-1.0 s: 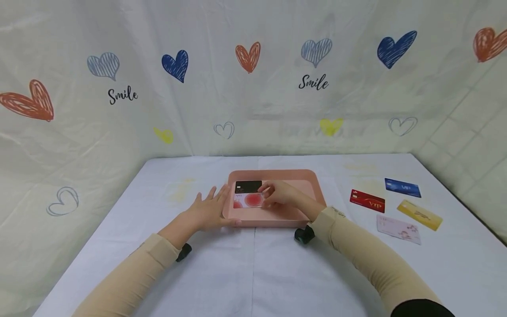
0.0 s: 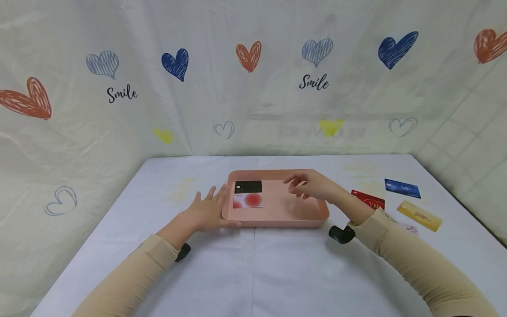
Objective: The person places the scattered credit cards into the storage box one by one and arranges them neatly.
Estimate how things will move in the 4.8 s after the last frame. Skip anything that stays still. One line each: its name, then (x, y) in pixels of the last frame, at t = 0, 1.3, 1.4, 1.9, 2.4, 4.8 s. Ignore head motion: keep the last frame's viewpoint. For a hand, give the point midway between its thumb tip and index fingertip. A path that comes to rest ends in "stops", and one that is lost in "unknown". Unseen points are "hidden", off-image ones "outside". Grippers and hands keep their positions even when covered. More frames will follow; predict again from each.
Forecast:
right hand: (294, 187) (343, 183) (346, 185) (359, 191) (371, 195) (392, 195)

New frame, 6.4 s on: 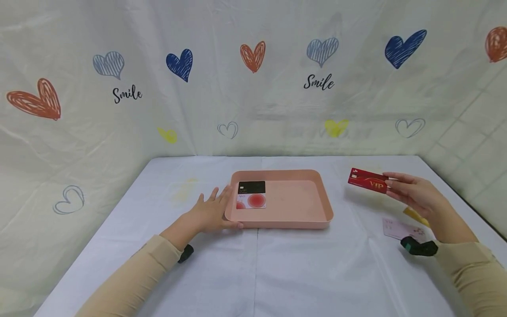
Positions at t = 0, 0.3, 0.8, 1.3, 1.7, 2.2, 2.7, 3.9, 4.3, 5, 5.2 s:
red VIP card: (368, 180) (362, 180) (346, 181) (330, 181) (317, 184) (300, 187) (288, 189) (262, 203) (258, 207) (252, 210) (252, 210)
right hand: (393, 177) (387, 175) (370, 176) (353, 176) (338, 179) (319, 182) (307, 184) (280, 196) (274, 199) (267, 202) (267, 202)

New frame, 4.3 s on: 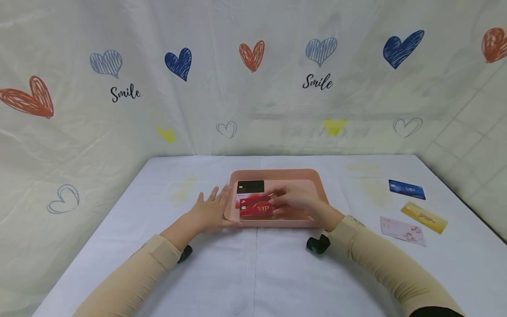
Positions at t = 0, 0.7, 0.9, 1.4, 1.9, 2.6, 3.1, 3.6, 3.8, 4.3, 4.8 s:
right hand: (273, 199) (266, 201) (266, 202) (265, 207) (265, 212) stops

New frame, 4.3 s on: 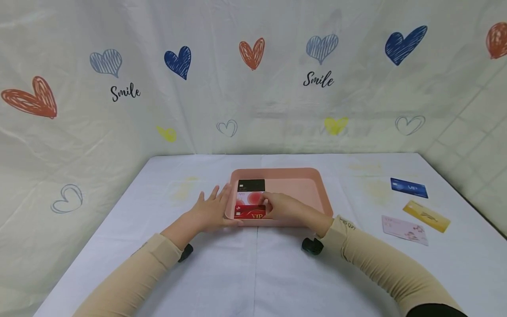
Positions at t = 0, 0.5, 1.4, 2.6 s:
right hand: (271, 211) (268, 212) (299, 189) (355, 178)

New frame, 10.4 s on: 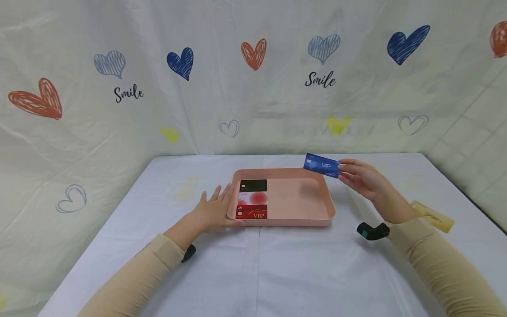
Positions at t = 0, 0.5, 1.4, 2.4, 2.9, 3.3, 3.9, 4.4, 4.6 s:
blue VIP card: (322, 166) (302, 169) (285, 174) (283, 182) (284, 184) stops
right hand: (346, 164) (326, 167) (305, 169) (301, 175) (301, 178) (299, 181) (300, 183) (296, 189) (296, 191)

